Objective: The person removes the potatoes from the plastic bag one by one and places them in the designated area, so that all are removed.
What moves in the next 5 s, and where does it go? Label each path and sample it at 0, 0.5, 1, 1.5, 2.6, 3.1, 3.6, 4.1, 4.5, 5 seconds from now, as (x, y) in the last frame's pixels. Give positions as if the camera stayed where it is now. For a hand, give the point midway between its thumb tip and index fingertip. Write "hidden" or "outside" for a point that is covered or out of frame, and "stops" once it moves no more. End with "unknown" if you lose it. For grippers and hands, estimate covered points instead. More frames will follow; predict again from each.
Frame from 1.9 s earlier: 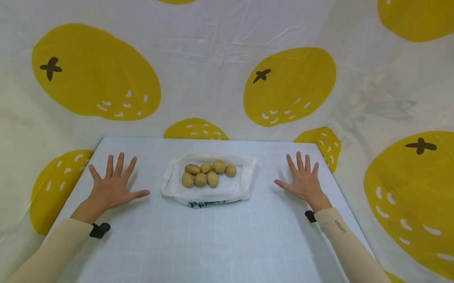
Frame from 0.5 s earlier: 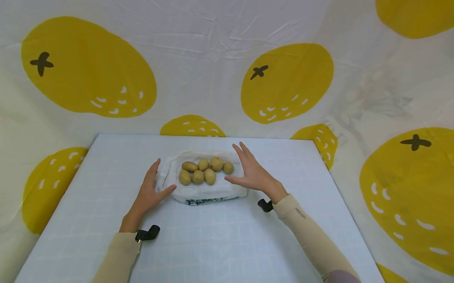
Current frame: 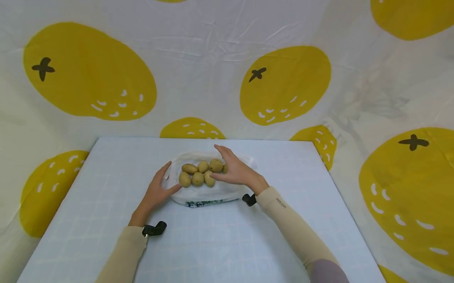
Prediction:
right hand: (211, 160) (197, 160) (188, 163) (188, 167) (186, 170) (186, 169) (185, 169) (185, 168) (186, 167) (189, 166)

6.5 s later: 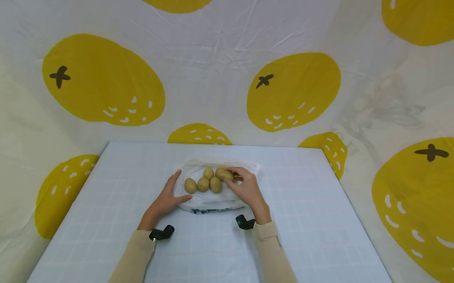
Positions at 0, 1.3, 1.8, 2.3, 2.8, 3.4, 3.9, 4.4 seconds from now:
oblong potato: (224, 175) (264, 172) (267, 175) (266, 179) stops
right hand: (224, 177) (265, 174) (268, 177) (267, 180) stops

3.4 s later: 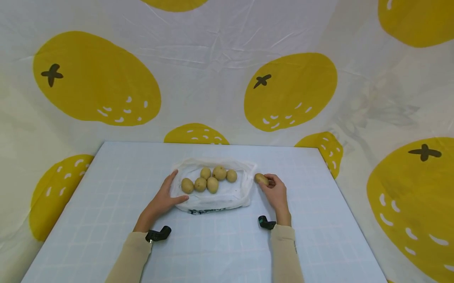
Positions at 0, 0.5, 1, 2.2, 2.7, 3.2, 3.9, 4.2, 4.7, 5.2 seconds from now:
right hand: (262, 181) (262, 181) (262, 180) (240, 163) (219, 162) (218, 167) (216, 171) stops

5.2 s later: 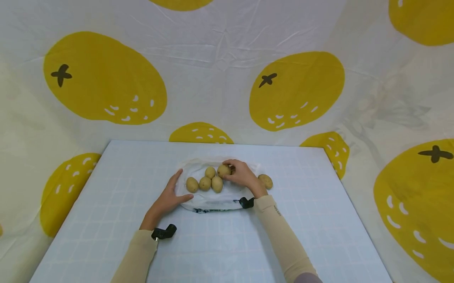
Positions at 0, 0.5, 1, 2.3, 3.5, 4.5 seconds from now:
large round potato: (224, 171) (226, 166) (237, 163) (271, 165) (280, 180) (279, 182)
right hand: (221, 171) (224, 167) (236, 163) (272, 166) (282, 179) (280, 181)

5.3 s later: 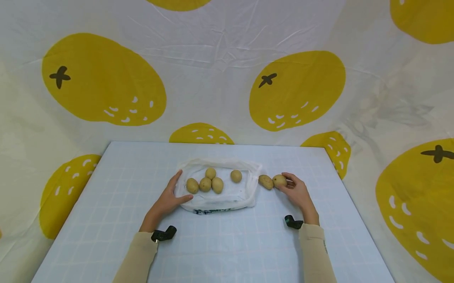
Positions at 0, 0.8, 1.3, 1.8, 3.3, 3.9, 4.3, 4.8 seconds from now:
right hand: (280, 180) (280, 182) (278, 180) (278, 180) (259, 164) (235, 170) (225, 172) (227, 172)

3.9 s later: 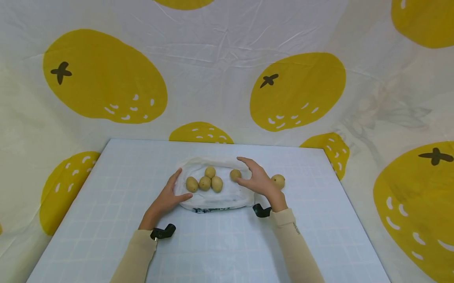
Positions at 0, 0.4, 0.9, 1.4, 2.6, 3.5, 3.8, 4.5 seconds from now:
small round potato: (236, 175) (236, 175) (236, 175) (235, 175) (235, 175) (236, 172) (240, 169) (257, 163)
right hand: (235, 169) (225, 171) (227, 172) (229, 173) (231, 175) (233, 173) (237, 170) (256, 163)

